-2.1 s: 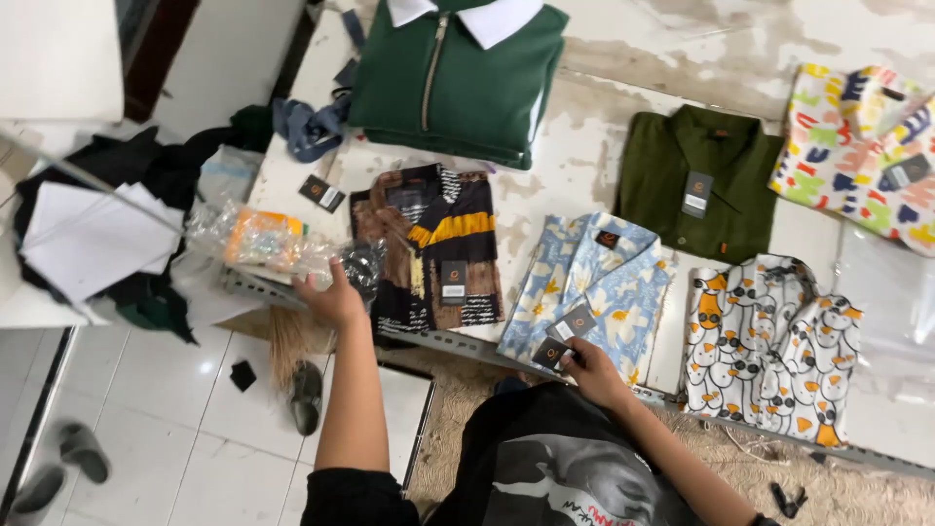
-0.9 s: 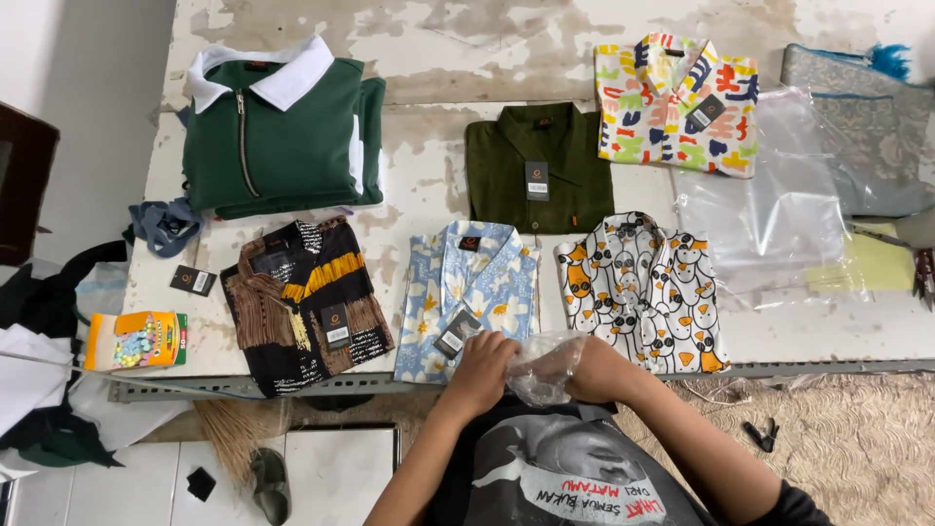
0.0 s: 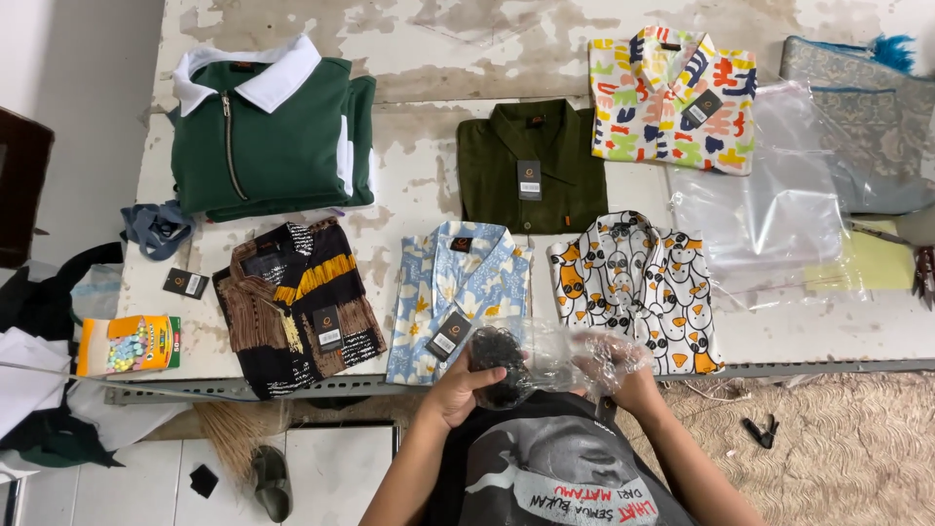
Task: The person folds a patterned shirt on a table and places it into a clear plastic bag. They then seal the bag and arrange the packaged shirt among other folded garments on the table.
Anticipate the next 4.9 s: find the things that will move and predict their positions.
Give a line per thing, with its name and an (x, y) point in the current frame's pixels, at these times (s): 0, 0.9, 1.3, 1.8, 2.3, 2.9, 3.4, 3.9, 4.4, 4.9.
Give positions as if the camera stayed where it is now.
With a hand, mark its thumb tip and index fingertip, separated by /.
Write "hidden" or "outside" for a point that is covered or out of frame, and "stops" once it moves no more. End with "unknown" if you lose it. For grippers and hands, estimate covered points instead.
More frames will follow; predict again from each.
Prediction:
clear plastic bag of black tag strings: (541, 362) (565, 373) (562, 376) (563, 369) (536, 361) (503, 370) (504, 368) (500, 384) (518, 395) (539, 390)
black hang tag: hidden hidden (623, 433) (618, 427) (610, 417) (574, 422) (563, 430) (555, 437) (599, 448) (623, 450)
left hand: (503, 376)/(495, 339) (515, 383)/(514, 367) (515, 384)/(516, 367) (515, 383)/(518, 366) (493, 369)/(468, 353) (451, 381)/(454, 347) (447, 381)/(448, 358) (433, 402)/(439, 358) (472, 401)/(478, 357) (507, 401)/(510, 355)
right hand: (569, 361)/(572, 334) (580, 388)/(575, 369) (586, 401)/(591, 383) (582, 381)/(596, 379) (562, 371)/(554, 354) (529, 369)/(521, 369) (557, 335)/(547, 340) (519, 399)/(505, 362) (538, 411)/(532, 391) (547, 411)/(544, 400)

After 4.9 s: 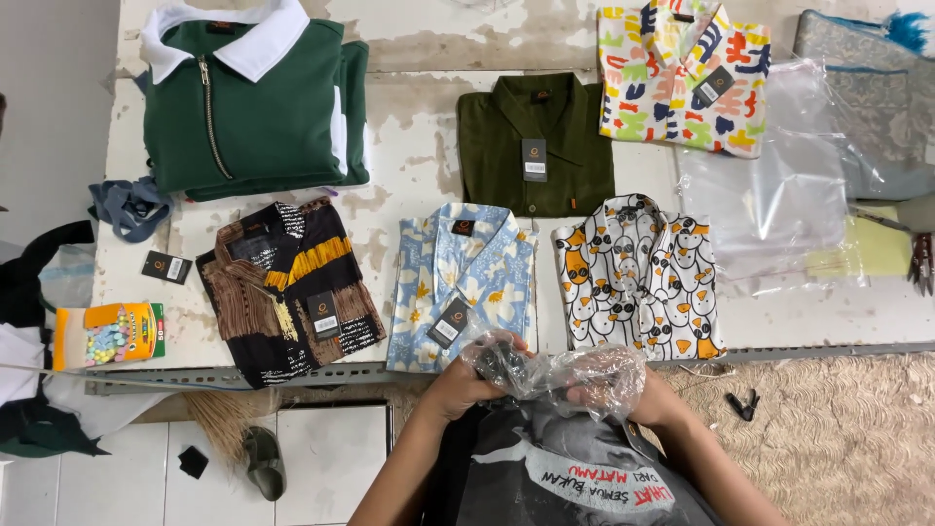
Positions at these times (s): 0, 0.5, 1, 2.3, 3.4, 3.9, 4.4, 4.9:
clear plastic bag of black tag strings: (546, 374) (567, 375) (471, 340) (356, 272) stops
black hang tag: (640, 438) (685, 414) (730, 390) (705, 414) (701, 305) (649, 253) stops
left hand: (520, 388)/(522, 342) (519, 390)/(517, 358) (455, 363)/(451, 335) (616, 308)/(622, 309) (642, 218)/(640, 200) (620, 208)/(623, 210) (630, 213)/(625, 211) (629, 216)/(626, 214)
right hand: (562, 399)/(557, 387) (624, 394)/(623, 385) (740, 322)/(741, 317) (662, 360)/(651, 359) (697, 259)/(683, 247) (650, 214)/(646, 210) (643, 212)/(641, 210) (643, 211)/(638, 210)

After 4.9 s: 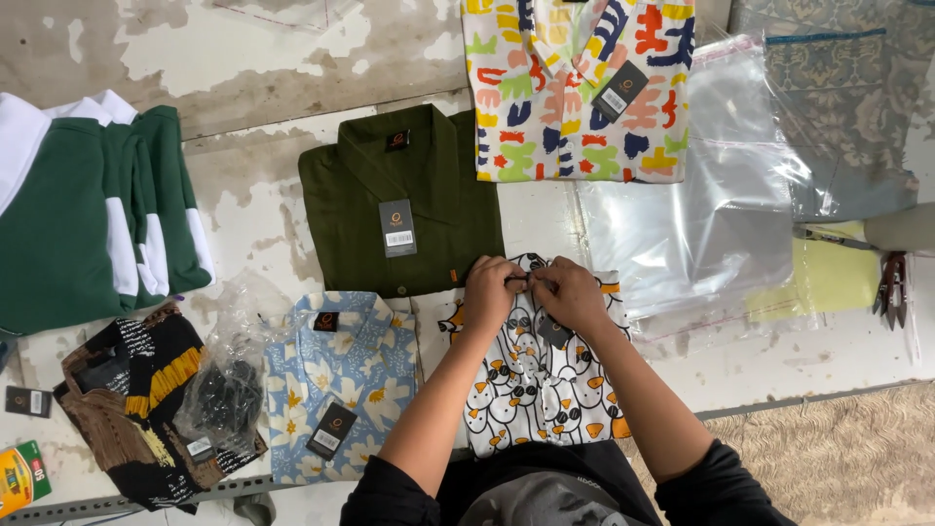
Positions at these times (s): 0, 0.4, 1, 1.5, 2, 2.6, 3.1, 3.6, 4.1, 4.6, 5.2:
left hand: (525, 280)/(521, 278) (526, 297)/(519, 264) (519, 297)/(509, 295) (520, 281)/(513, 285) (525, 282)/(511, 284) (528, 284)/(516, 288) (511, 277)/(508, 287) (498, 280)/(501, 286) (497, 279)/(502, 281) (501, 280)/(500, 283) (517, 285)/(509, 285)
right hand: (536, 278)/(533, 274) (528, 285)/(532, 278) (547, 285)/(534, 276) (546, 275)/(539, 269) (535, 280)/(538, 274) (536, 275)/(540, 270) (545, 273)/(544, 272) (536, 283)/(528, 253) (535, 282)/(524, 257) (537, 282)/(525, 255) (532, 289)/(536, 240)

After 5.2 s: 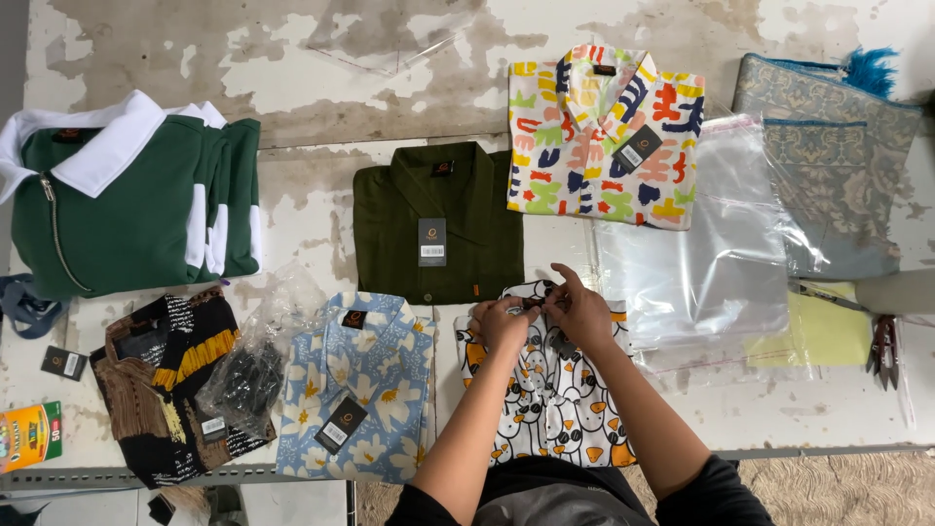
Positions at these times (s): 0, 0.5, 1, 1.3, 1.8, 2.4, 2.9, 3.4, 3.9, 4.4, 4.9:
black hang tag: (560, 340) (559, 345) (560, 346) (558, 346) (558, 345) (560, 347) (558, 346) (559, 347) (565, 344) (575, 354) (572, 364)
left hand: (534, 305)/(527, 305) (532, 303)/(525, 307) (527, 300)/(523, 306) (520, 302)/(521, 306) (533, 305)/(525, 306) (539, 306)/(523, 312) (536, 313)/(526, 314) (533, 310)/(521, 313) (531, 309)/(521, 313) (513, 310)/(509, 317) (536, 320)/(527, 318)
right hand: (547, 312)/(555, 267) (549, 310)/(557, 262) (540, 316)/(551, 262) (542, 314)/(546, 266) (542, 313)/(545, 273) (539, 318)/(555, 268) (541, 317)/(549, 274) (544, 315)/(546, 273) (552, 313)/(552, 273) (567, 317)/(563, 309) (580, 314)/(574, 331)

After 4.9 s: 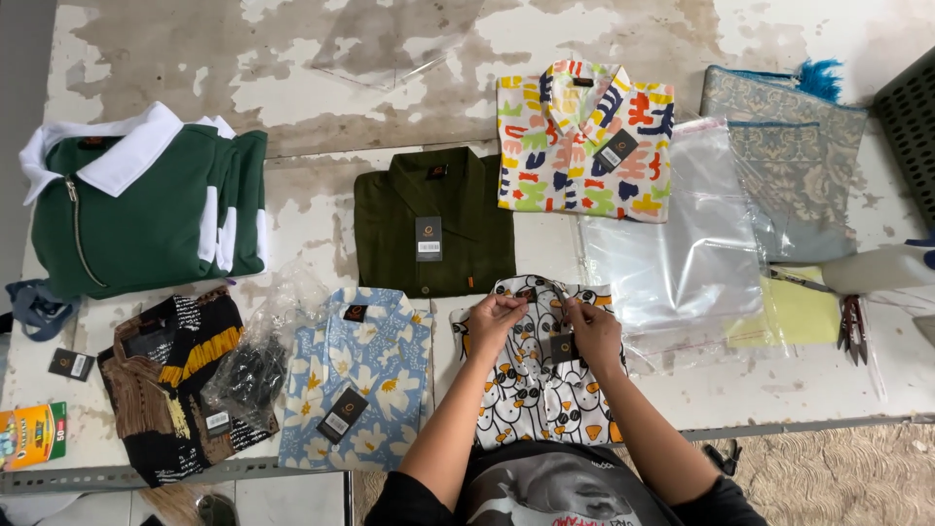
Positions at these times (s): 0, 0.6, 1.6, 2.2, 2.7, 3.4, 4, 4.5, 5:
black hang tag: (564, 348) (557, 344) (573, 325) (573, 317) (557, 305) (551, 322) (554, 315) stops
left hand: (528, 307)/(520, 306) (525, 308)/(531, 304) (554, 312)/(552, 315) (553, 315)/(551, 305) (524, 300)/(527, 288) (537, 299)/(538, 299) (538, 306)/(543, 302) (539, 311)/(541, 309) (519, 312)/(534, 305)
right hand: (569, 299)/(564, 317) (561, 345)/(566, 339) (579, 330)/(579, 316) (571, 322)/(572, 308) (563, 309)/(561, 291) (540, 303)/(537, 302) (547, 313)/(550, 299) (545, 314)/(549, 304) (554, 315)/(556, 302)

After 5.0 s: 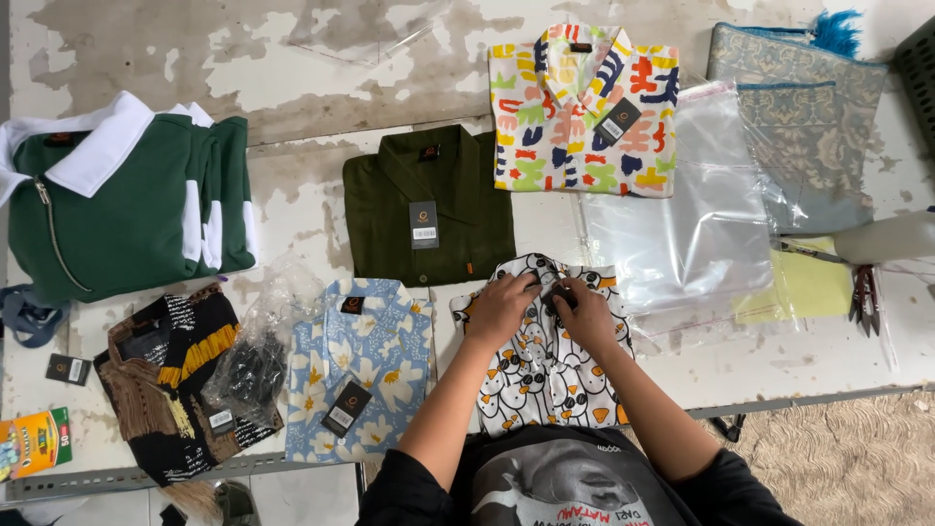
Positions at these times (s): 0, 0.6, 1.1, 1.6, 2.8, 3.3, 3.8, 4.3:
black hang tag: (562, 297) (562, 297) (558, 294) (559, 294) (556, 302) (553, 312) (553, 322) (548, 331)
left hand: (522, 297)/(538, 289) (533, 287)/(530, 295) (543, 291)/(540, 293) (544, 289)/(540, 293) (544, 296)/(543, 305) (534, 296)/(539, 300) (536, 299)/(544, 296) (539, 304)/(543, 299)
right hand: (558, 299)/(560, 284) (559, 298)/(559, 288) (555, 292)/(553, 289) (555, 291)/(552, 288) (551, 300)/(552, 294) (541, 309)/(539, 295) (544, 299)/(544, 294) (551, 300)/(549, 303)

